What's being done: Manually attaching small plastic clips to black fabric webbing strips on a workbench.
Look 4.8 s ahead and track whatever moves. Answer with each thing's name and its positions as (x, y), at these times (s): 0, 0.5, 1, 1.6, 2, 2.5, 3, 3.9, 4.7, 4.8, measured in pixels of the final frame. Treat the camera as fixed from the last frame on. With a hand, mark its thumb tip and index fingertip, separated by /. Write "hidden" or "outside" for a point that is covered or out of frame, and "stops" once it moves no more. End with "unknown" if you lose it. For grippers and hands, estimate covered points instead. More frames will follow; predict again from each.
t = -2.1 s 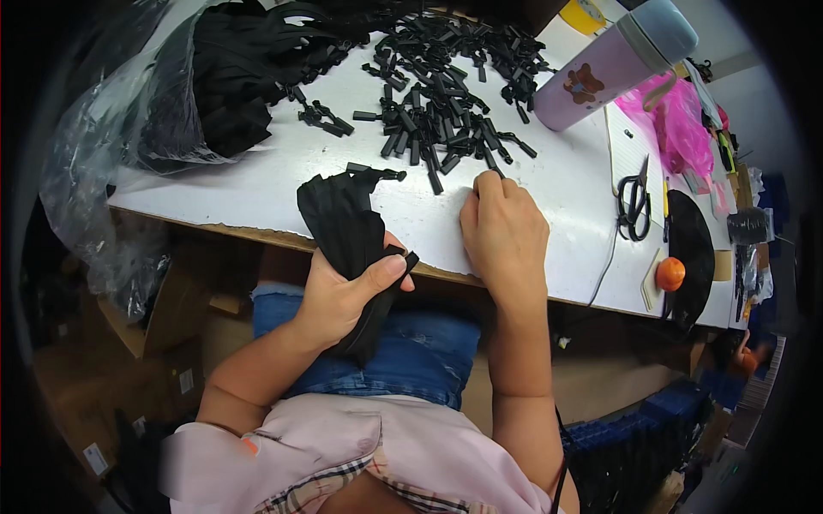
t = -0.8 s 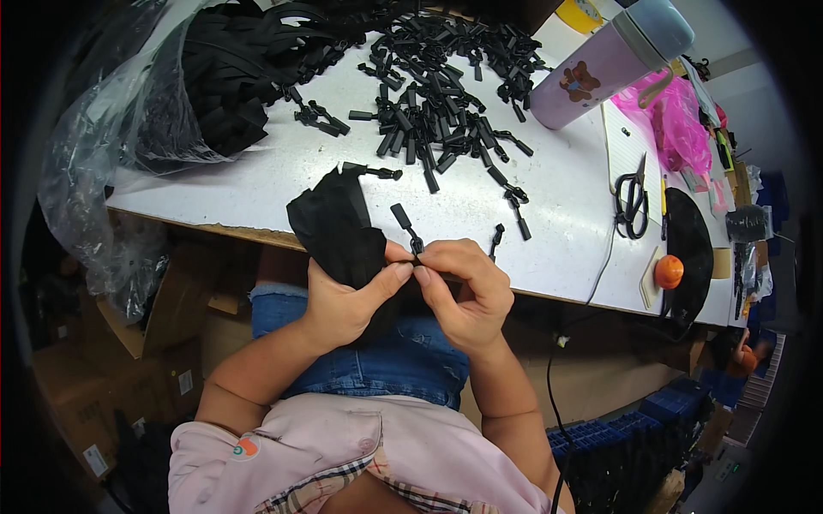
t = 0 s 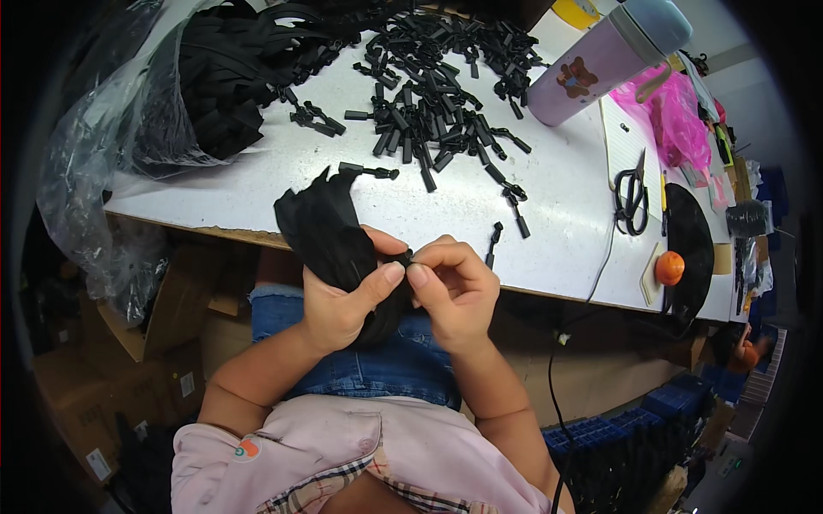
bundle of black fabric strips: (337, 244) (339, 244) (339, 244) (324, 224) (344, 242) (353, 244) (350, 238) (366, 233) (332, 239) (328, 236)
black plastic zipper clip: (494, 244) (494, 244) (494, 244) (494, 244) (494, 244) (494, 244) (457, 227) (441, 231) (397, 250) (388, 261)
left hand: (395, 269)/(395, 246) (400, 270)/(403, 254) (397, 274)/(401, 256) (371, 240)/(377, 235) (391, 290)/(388, 260) (400, 283)/(406, 271) (392, 260)/(395, 247) (406, 264)/(409, 251) (387, 267)/(387, 248) (384, 265)/(386, 243)
right hand: (412, 272)/(417, 264) (412, 274)/(420, 268) (414, 281)/(408, 278) (384, 303)/(392, 285) (404, 284)/(410, 278) (461, 254)/(469, 242) (464, 236)/(467, 220) (415, 251)/(428, 242) (403, 274)/(404, 256) (399, 276)/(404, 254)

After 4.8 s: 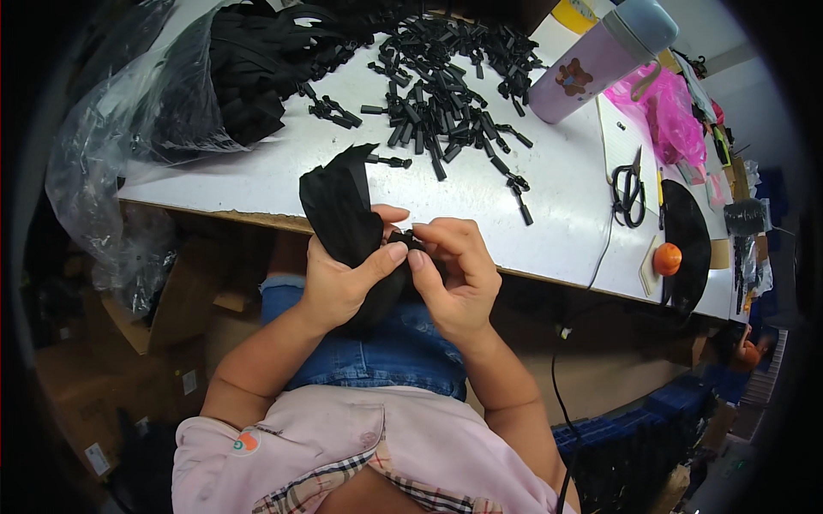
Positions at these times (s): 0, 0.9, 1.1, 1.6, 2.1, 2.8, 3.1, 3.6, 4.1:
bundle of black fabric strips: (347, 218) (360, 218) (356, 221) (352, 220) (378, 235) (359, 221) (390, 238) (367, 235) (395, 249)
bunch of black plastic clips: (433, 121) (433, 121) (433, 121) (433, 121) (433, 121) (433, 121) (433, 121) (436, 123) (449, 175)
left hand: (399, 246)/(401, 226) (408, 251)/(415, 234) (407, 256)/(411, 239) (405, 255)/(405, 246) (404, 289)/(411, 277) (390, 245)/(397, 256) (417, 318)/(433, 250) (402, 264)/(409, 266) (416, 283)/(422, 286)
right hand: (412, 257)/(418, 236) (425, 253)/(427, 247) (421, 259)/(420, 258) (414, 266)/(426, 251) (419, 256)/(414, 234) (602, 324)/(565, 311) (395, 283)/(397, 271) (400, 183)/(421, 132) (418, 265)/(431, 227)

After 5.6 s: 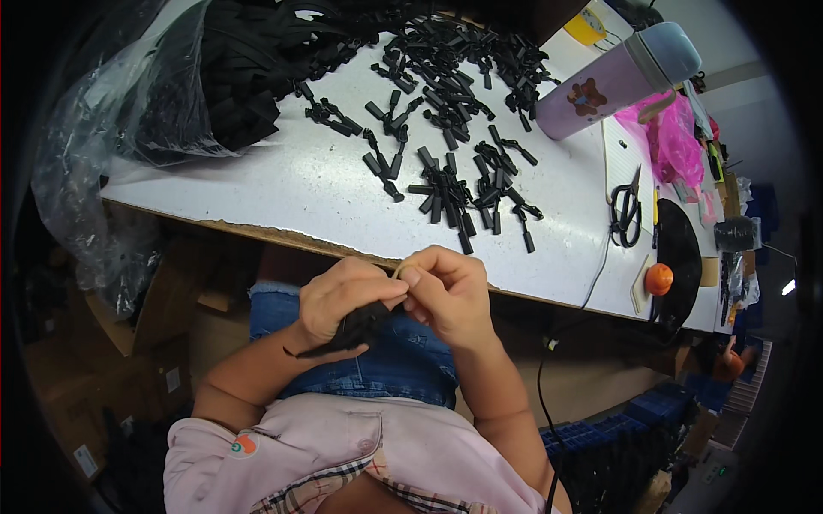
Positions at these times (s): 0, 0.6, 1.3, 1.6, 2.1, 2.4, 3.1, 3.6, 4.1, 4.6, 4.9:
bundle of black fabric strips: (354, 328) (339, 238) (367, 248) (349, 247) (352, 247) (349, 246) (350, 254) (342, 229) (360, 246) (324, 278) (331, 236)
black plastic zipper clip: hidden hidden (423, 233) (421, 241) (420, 254) (415, 241) hidden hidden hidden hidden hidden
left hand: (398, 296)/(397, 284) (390, 261)/(390, 252) (410, 268)/(408, 257) (409, 264)/(408, 242) (409, 276)/(414, 264) (408, 271)/(414, 256) (404, 271)/(401, 266) (387, 245)/(394, 242) (405, 299)/(406, 269) (380, 282)/(383, 267) (367, 256)/(375, 249)
right hand: (404, 276)/(401, 274) (456, 201)/(453, 192) (433, 263)/(426, 247) (425, 265)/(432, 249) (427, 284)/(431, 277) (424, 274)/(429, 273) (413, 285)/(424, 276) (391, 310)/(397, 293) (410, 293)/(419, 273) (395, 269)/(390, 264) (407, 208)/(411, 197)

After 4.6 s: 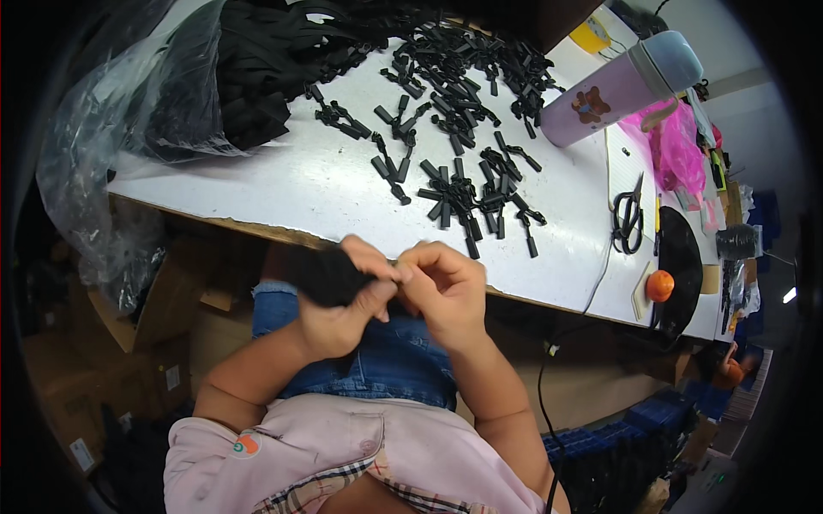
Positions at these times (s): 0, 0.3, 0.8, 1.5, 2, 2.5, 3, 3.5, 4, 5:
bundle of black fabric strips: (332, 278) (339, 236) (363, 247) (354, 247) (351, 250) (359, 244) (394, 255) (361, 304) (353, 240) (365, 249)
left hand: (387, 283)/(391, 268) (375, 257)/(382, 250) (401, 269)/(401, 258) (405, 275)/(411, 258) (406, 272)/(412, 254) (407, 273)/(410, 265) (414, 286)/(414, 267) (409, 288)/(417, 278) (387, 252)/(397, 248) (418, 274)/(418, 261)
right hand: (403, 270)/(397, 266) (415, 211)/(419, 201) (423, 272)/(417, 253) (426, 284)/(425, 280) (418, 280)/(420, 277) (420, 282)/(426, 273) (414, 270)/(424, 243) (421, 283)/(414, 281) (447, 196)/(451, 189) (436, 270)/(439, 257)

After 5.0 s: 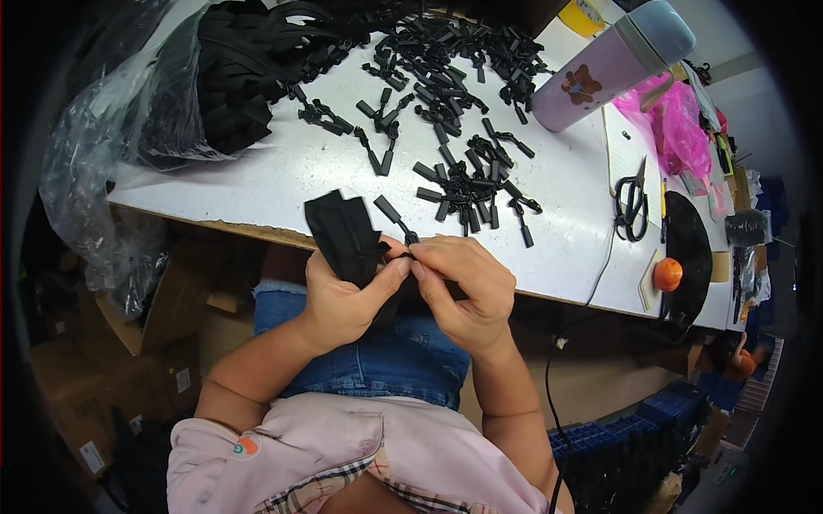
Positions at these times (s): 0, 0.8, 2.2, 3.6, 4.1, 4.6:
bundle of black fabric strips: (348, 244) (346, 238) (364, 234) (382, 244) (375, 244) (354, 241)
black plastic zipper clip: (396, 218) (403, 234) hidden hidden hidden hidden
black plastic zipper clip: hidden hidden hidden (440, 218) (431, 248) (426, 241)
left hand: (404, 267)/(403, 254) (400, 271)/(402, 250) (391, 256)/(396, 253) (416, 267)/(420, 263) (417, 268)/(417, 260) (409, 261)/(409, 236)
right hand: (421, 263)/(422, 249) (421, 272)/(422, 268) (393, 279)/(396, 247) (460, 237)/(466, 227) (444, 266)/(442, 257) (422, 269)/(429, 258)

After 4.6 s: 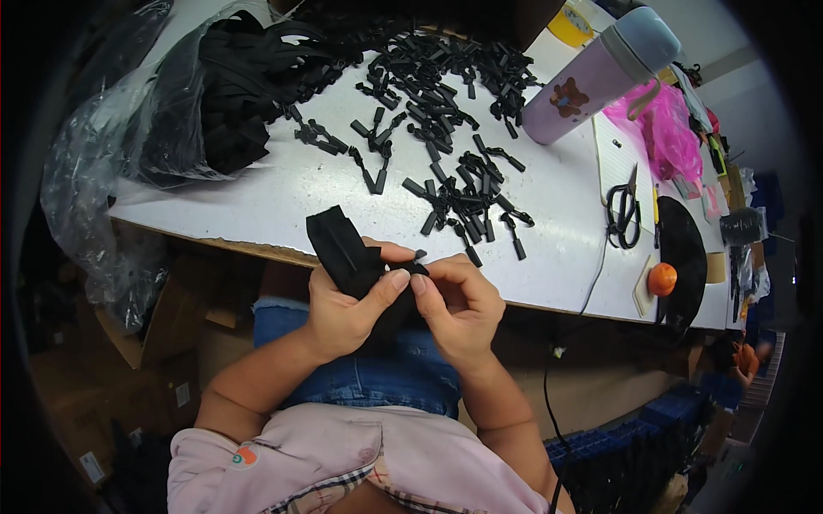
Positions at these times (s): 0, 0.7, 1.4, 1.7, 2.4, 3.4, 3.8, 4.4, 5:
bundle of black fabric strips: (350, 257) (355, 259) (350, 256) (337, 246) (353, 274) (361, 258) (365, 258) (372, 258) (356, 258)
black plastic zipper clip: (419, 256) (417, 264) (415, 272) hidden hidden hidden hidden hidden hidden
black plastic zipper clip: (467, 244) (467, 244) (467, 244) (467, 244) (467, 244) (458, 241) (444, 245) (417, 253) (421, 254)
left hand: (403, 276)/(402, 252) (403, 283)/(411, 267) (398, 283)/(400, 279) (381, 262)/(385, 267) (391, 293)/(395, 254) (397, 284)/(399, 272) (405, 279)/(402, 270) (409, 280)/(408, 274) (404, 281)/(404, 254)
right hand: (416, 283)/(422, 272) (416, 282)/(423, 282) (413, 291)/(420, 282) (388, 318)/(393, 307) (404, 295)/(410, 285) (457, 236)/(465, 234) (460, 250)/(464, 245) (433, 282)/(428, 266) (417, 282)/(420, 274)

